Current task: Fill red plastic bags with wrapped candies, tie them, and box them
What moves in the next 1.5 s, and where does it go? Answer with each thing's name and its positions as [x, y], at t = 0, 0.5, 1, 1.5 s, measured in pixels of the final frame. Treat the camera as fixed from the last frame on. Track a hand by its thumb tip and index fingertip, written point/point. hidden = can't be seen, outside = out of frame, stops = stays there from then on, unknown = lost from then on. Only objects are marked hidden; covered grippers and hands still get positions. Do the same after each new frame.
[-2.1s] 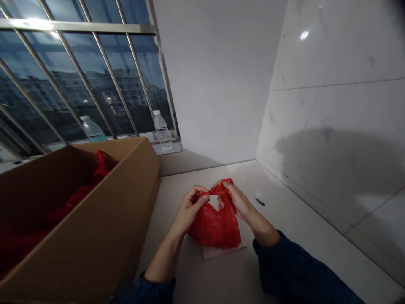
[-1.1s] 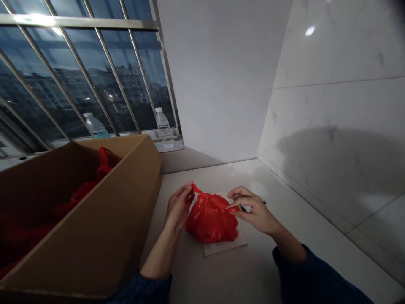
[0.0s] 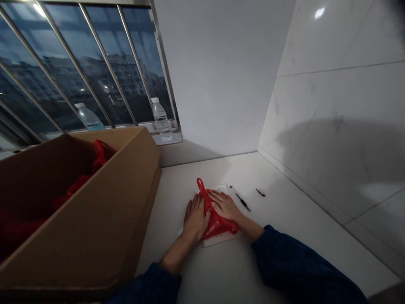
left hand: [208, 210]/[205, 196] [210, 210]/[208, 197] [207, 210]/[208, 200] [213, 213]/[219, 203]
right hand: [213, 204]/[206, 195] [213, 205]/[206, 198] [229, 220]/[220, 203] [217, 211]/[218, 199]

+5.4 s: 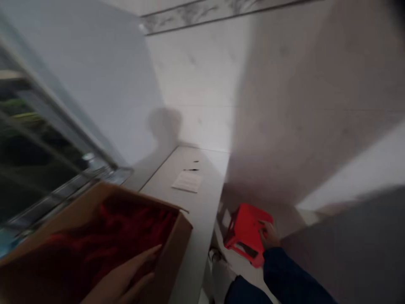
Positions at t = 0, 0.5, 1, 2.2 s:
right hand: [261, 227]/[257, 221] outside unknown

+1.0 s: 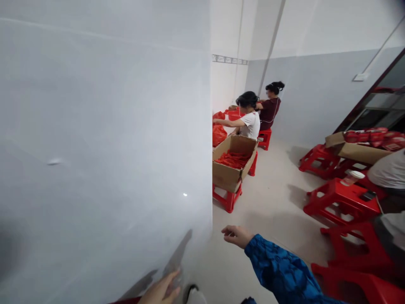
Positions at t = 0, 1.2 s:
left hand: [185, 279]/[187, 266] [227, 152]/[220, 156]

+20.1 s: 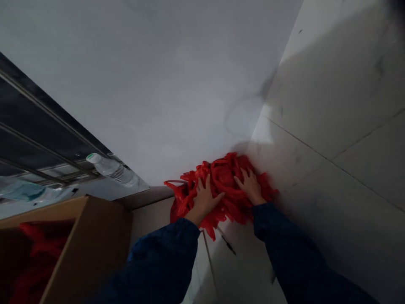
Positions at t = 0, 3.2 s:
large bunch of red plastic bags: [221, 187] [227, 255]
right hand: [235, 176]/[240, 168] outside

